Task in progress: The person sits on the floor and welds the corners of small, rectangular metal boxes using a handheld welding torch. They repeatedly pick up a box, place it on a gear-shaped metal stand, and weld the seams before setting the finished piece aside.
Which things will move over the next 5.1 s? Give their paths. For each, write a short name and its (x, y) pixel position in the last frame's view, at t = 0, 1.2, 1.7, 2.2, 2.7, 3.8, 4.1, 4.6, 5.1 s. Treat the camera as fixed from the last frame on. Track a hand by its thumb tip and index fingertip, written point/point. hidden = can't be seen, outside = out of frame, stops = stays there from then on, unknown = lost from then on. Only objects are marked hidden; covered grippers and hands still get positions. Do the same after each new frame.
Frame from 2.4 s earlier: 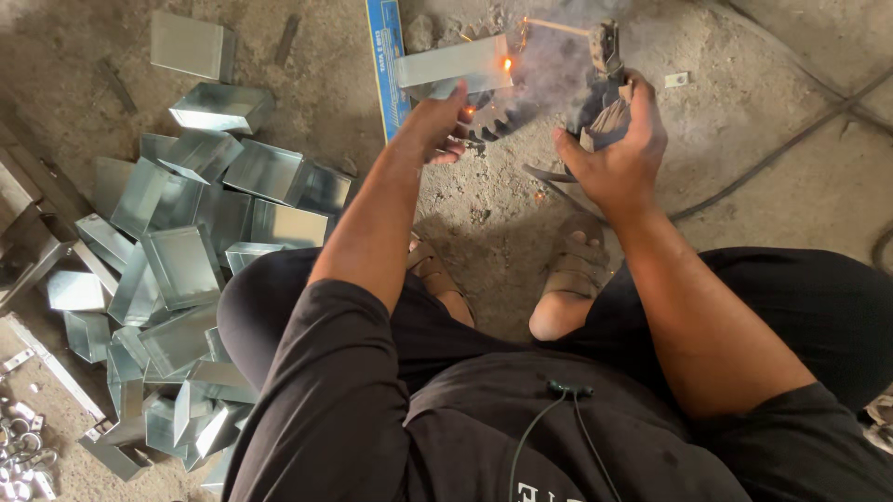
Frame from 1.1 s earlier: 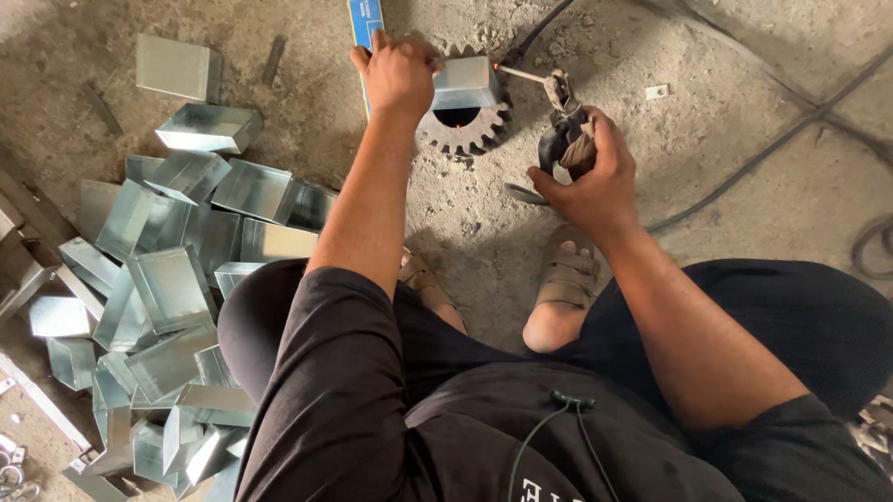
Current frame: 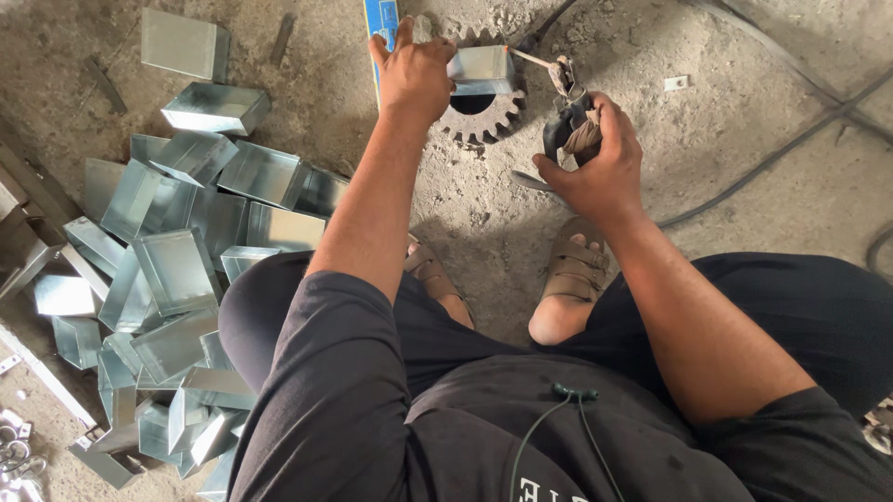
welding electrode holder with rod: (569, 112) (583, 111) (572, 119) (575, 123) (575, 130) (599, 117) stops
small rectangular metal box: (477, 70) (477, 71) (477, 71) (477, 70) hidden (473, 75) (467, 88) (472, 120) (470, 84)
left hand: (448, 90)/(450, 49) (449, 85)/(452, 47) (446, 87)/(450, 51) (448, 87)/(451, 49) (445, 78)/(441, 61) (446, 99)/(449, 99) (476, 133)/(470, 125) (433, 103)/(439, 80) (428, 74)/(438, 51)
right hand: (538, 157)/(586, 97) (556, 148)/(595, 101) (551, 152)/(589, 99) (550, 157)/(592, 100) (556, 163)/(580, 133) (554, 154)/(598, 103) (556, 153)/(606, 103) (553, 158)/(605, 110) (552, 158)/(600, 116)

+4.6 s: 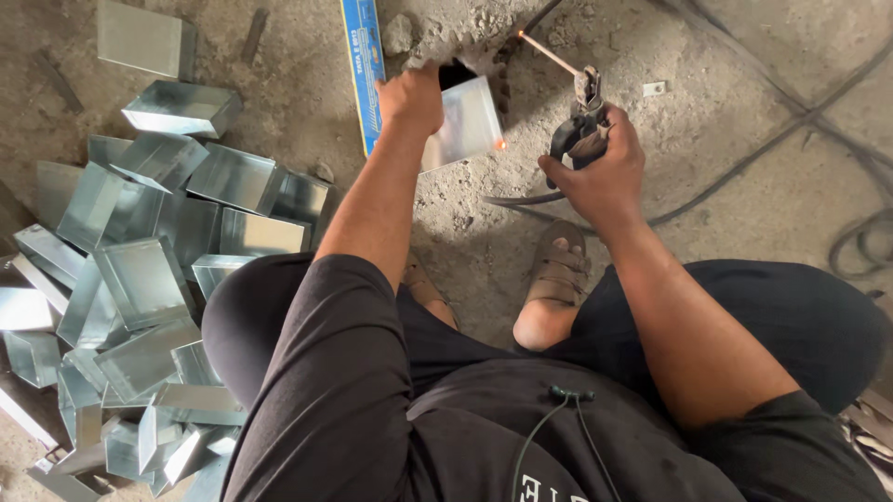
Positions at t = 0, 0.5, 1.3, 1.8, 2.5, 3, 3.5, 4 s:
welding electrode holder with rod: (586, 119) (584, 121) (568, 134) (567, 137) (570, 136) (574, 130) (569, 130) (600, 113)
small rectangular metal box: (460, 123) (459, 88) (463, 75) (465, 76) (466, 77) (467, 78) (463, 76) (452, 151)
left hand: (421, 107)/(427, 83) (416, 77)/(427, 54) (434, 101)/(434, 63) (435, 102)/(437, 67) (421, 58)/(422, 52) (436, 99)/(437, 70) (433, 98)/(429, 31) (418, 133)/(424, 122)
right hand: (542, 160)/(593, 114) (542, 161)/(588, 120) (550, 172)/(578, 111) (549, 172)/(573, 116) (548, 170)/(579, 114) (553, 161)/(575, 116) (547, 168)/(572, 112) (555, 151)/(598, 108)

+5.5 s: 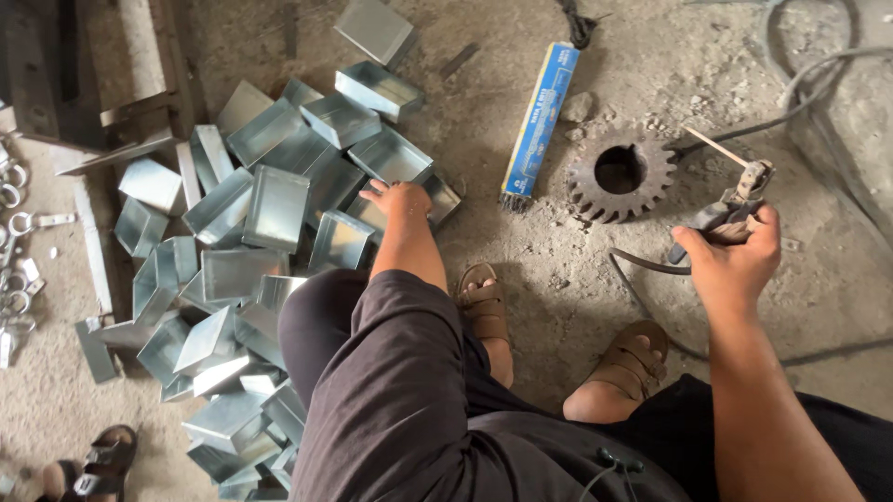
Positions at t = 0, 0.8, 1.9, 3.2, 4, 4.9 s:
welding electrode holder with rod: (731, 212) (756, 213) (721, 209) (737, 205) (749, 210) (748, 211)
small rectangular metal box: (391, 156) (569, 167) (625, 144) (633, 143) (619, 149) (638, 148)
left hand: (425, 211)/(408, 191) (626, 183)/(647, 170) (587, 145)/(606, 117) (596, 148)/(604, 125) (600, 185)/(605, 176) (599, 142)/(627, 121)
right hand: (681, 231)/(729, 217) (703, 222)/(751, 206) (673, 231)/(745, 189) (685, 227)/(760, 188) (687, 228)/(769, 194) (688, 229)/(771, 194)

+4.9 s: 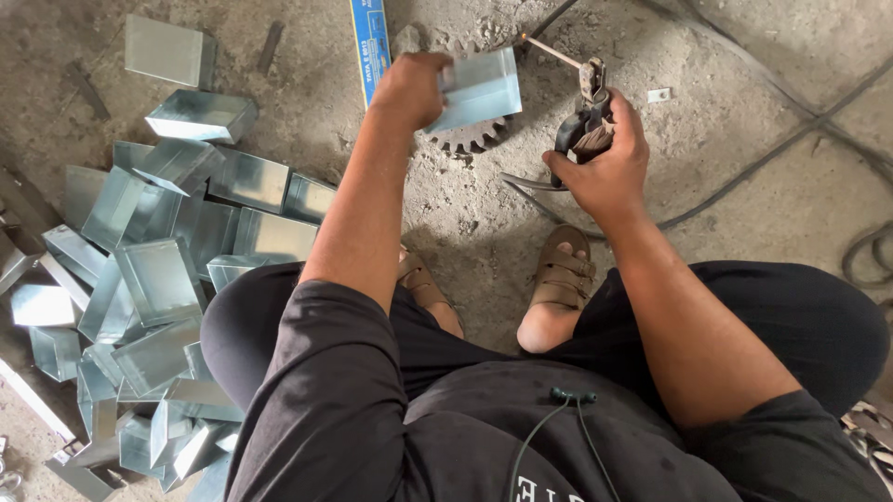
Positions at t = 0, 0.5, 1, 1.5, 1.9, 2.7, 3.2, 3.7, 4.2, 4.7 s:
welding electrode holder with rod: (590, 114) (590, 119) (583, 121) (582, 124) (582, 124) (593, 116) (598, 119) (597, 119) (581, 122) (575, 127)
small rectangular metal box: (474, 89) (470, 80) (472, 74) (471, 78) (459, 77) (477, 74) (452, 110) (455, 90) (472, 86) (472, 78)
left hand: (436, 99)/(453, 65) (433, 100)/(441, 64) (441, 102)/(426, 61) (442, 105)/(428, 66) (441, 96)/(429, 64) (437, 80)/(454, 58) (411, 82)/(375, 36) (435, 90)/(414, 73) (445, 108)/(445, 70) (450, 100)/(438, 61)
right hand: (548, 154)/(602, 90) (552, 159)/(603, 96) (563, 160)/(590, 102) (556, 160)/(586, 107) (557, 163)/(588, 104) (559, 154)/(603, 96) (559, 159)/(608, 100) (559, 154)/(607, 100) (553, 162)/(589, 102) (552, 167)/(584, 107)

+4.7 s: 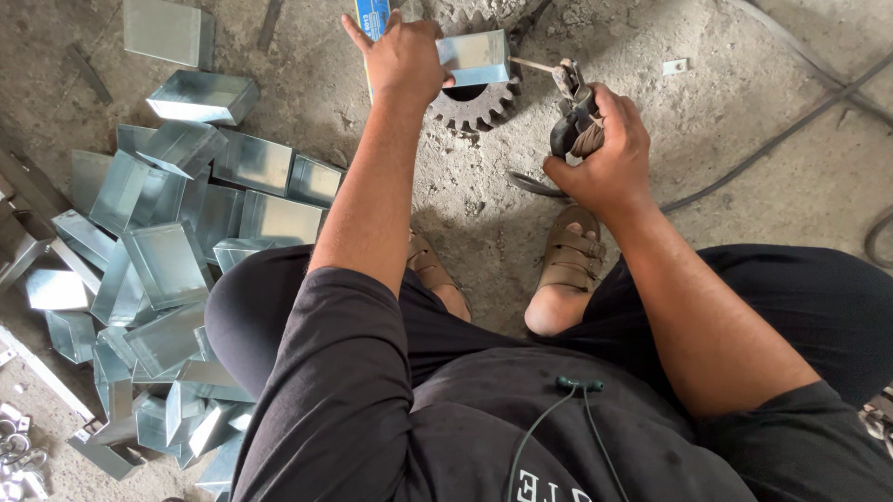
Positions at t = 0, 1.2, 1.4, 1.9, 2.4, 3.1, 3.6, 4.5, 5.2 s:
small rectangular metal box: (472, 59) (468, 61) (471, 62) (465, 98) (448, 92) (466, 92) (469, 88) (471, 88) hidden
left hand: (449, 82)/(435, 41) (445, 82)/(432, 40) (451, 84)/(437, 40) (431, 65)/(439, 69) (442, 142)/(447, 130) (436, 73)/(439, 74) (442, 74)/(442, 66) (442, 72)/(444, 65) (424, 43)/(425, 43)

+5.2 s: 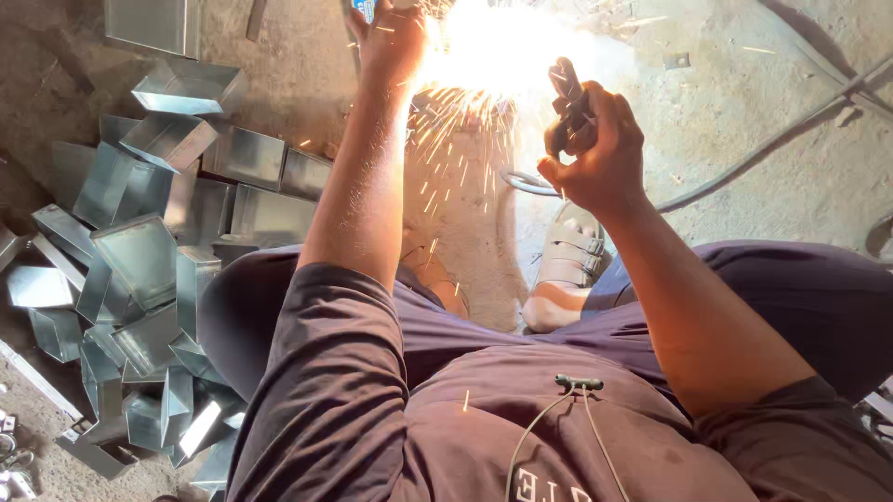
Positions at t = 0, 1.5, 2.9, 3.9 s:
welding electrode holder with rod: (571, 109) (593, 93) stops
left hand: (411, 35)/(412, 35) (421, 60)/(422, 53) (337, 148)/(325, 149) (377, 198)/(355, 205)
right hand: (549, 149)/(582, 89) (552, 133)/(601, 76) (553, 124)/(600, 78) (549, 123)/(593, 79)

